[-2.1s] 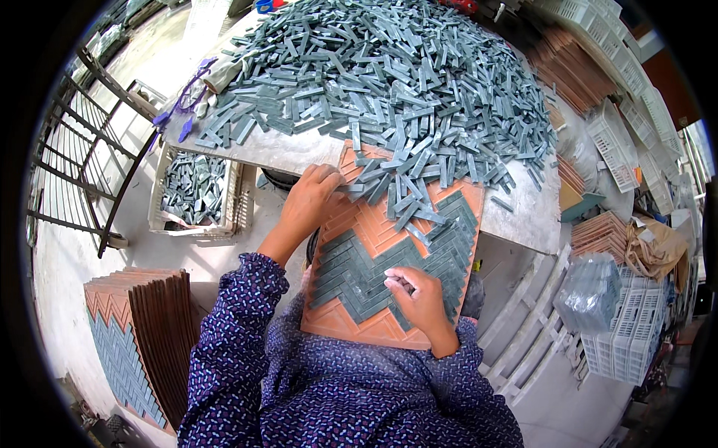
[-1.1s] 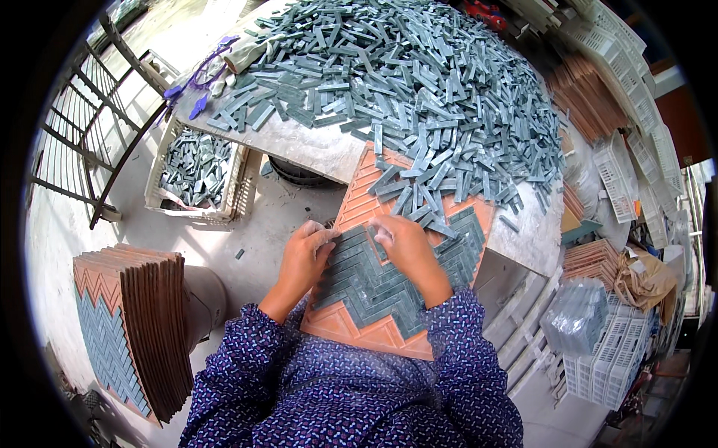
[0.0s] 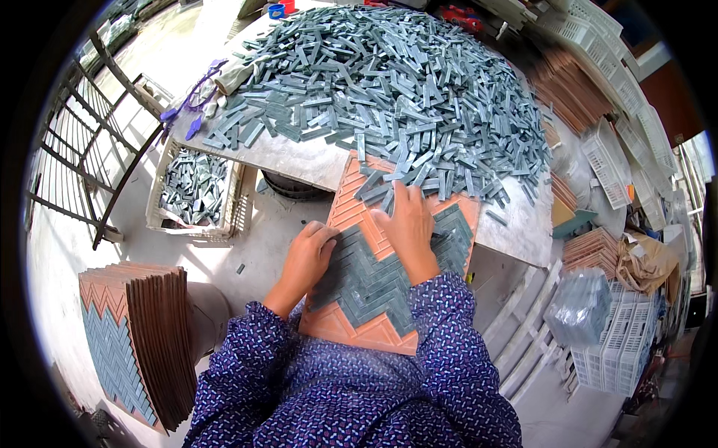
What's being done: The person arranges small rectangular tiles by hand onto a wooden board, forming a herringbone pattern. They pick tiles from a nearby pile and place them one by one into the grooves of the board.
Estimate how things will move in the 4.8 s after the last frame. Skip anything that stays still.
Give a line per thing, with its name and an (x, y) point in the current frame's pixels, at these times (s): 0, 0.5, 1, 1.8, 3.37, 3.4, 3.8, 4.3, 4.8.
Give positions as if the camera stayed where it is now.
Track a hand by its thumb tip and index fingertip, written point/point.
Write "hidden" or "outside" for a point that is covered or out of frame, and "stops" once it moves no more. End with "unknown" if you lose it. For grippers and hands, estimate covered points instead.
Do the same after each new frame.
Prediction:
left hand: (332, 240)/(336, 234) (307, 256)/(312, 251) (321, 254)/(323, 248) (354, 231)/(354, 220) (331, 219)/(337, 211) (333, 220)/(338, 210) (325, 232)/(330, 223) (326, 232)/(330, 228) (349, 198)/(343, 192)
right hand: (382, 209)/(393, 190) (369, 234)/(375, 224) (368, 243)/(374, 238) (389, 281)/(394, 273) (416, 292)/(419, 287) stops

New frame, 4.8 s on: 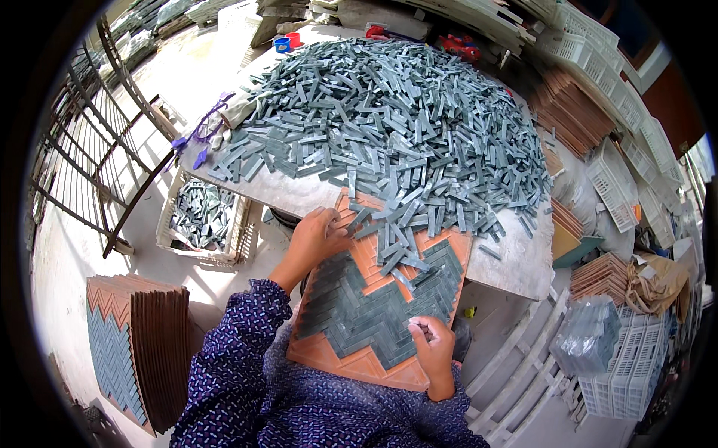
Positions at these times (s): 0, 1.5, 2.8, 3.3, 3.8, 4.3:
gray-green rectangular tile: (343, 223) (349, 251) (347, 248) hidden hidden hidden
gray-green rectangular tile: hidden hidden (376, 251) (343, 244) (352, 238) (352, 238)
gray-green rectangular tile: hidden hidden hidden hidden (362, 218) (348, 231)
left hand: (342, 232)/(337, 226) (336, 259)/(338, 253) (331, 253)/(337, 248) (323, 261)/(323, 250) (341, 246)/(339, 244) (338, 245)/(335, 237)
right hand: (410, 326)/(413, 321) (373, 267)/(374, 254) (377, 258)/(382, 244) (349, 245)/(344, 232) (365, 231)/(372, 223) (366, 229)/(360, 220)

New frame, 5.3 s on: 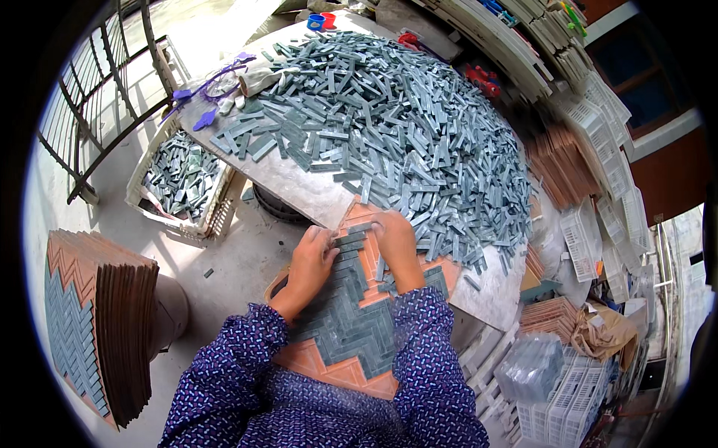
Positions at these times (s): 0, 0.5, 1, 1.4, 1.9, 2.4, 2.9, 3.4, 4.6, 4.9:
gray-green rectangular tile: (380, 269) (380, 269) (380, 269) (380, 269) (371, 265) (357, 269) hidden hidden hidden hidden
gray-green rectangular tile: hidden hidden hidden hidden hidden (373, 253) (363, 261) (361, 264) (363, 266) hidden
left hand: (335, 250)/(335, 237) (352, 275)/(338, 228) (347, 273)/(349, 232) (338, 246)/(340, 238) (332, 245)/(333, 234) (335, 269)/(343, 253) (350, 279)/(359, 266) (344, 279)/(354, 268) (346, 281)/(355, 267) (363, 311)/(371, 276)
right hand: (374, 225)/(373, 218) (396, 242)/(396, 235) (374, 260)/(387, 254) (386, 258)/(392, 252) (361, 272)/(374, 262) (371, 262)/(377, 255) (375, 254)/(378, 246) (369, 264)/(372, 259) (372, 259)/(375, 250) (389, 260)/(398, 252)

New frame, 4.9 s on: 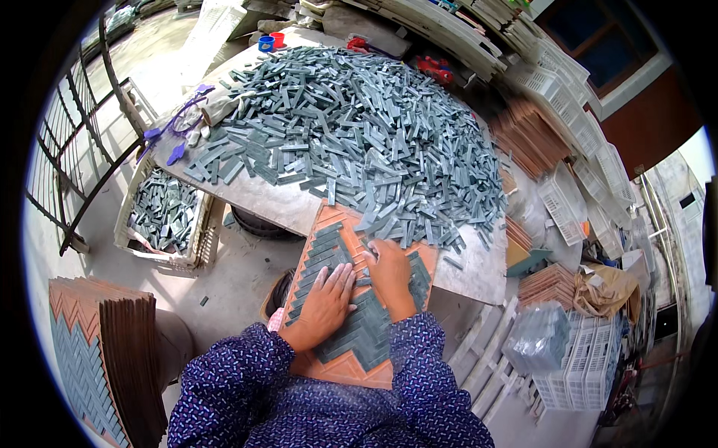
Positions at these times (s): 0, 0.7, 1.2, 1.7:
gray-green rectangular tile: (368, 246) (347, 239) stops
left hand: (352, 307)/(353, 273) (345, 287)/(342, 255) (333, 277)/(335, 254) (315, 282)/(318, 258)
right hand: (367, 254)/(374, 245) (352, 251)/(352, 233) (352, 243)/(352, 235) (349, 278)/(339, 255)

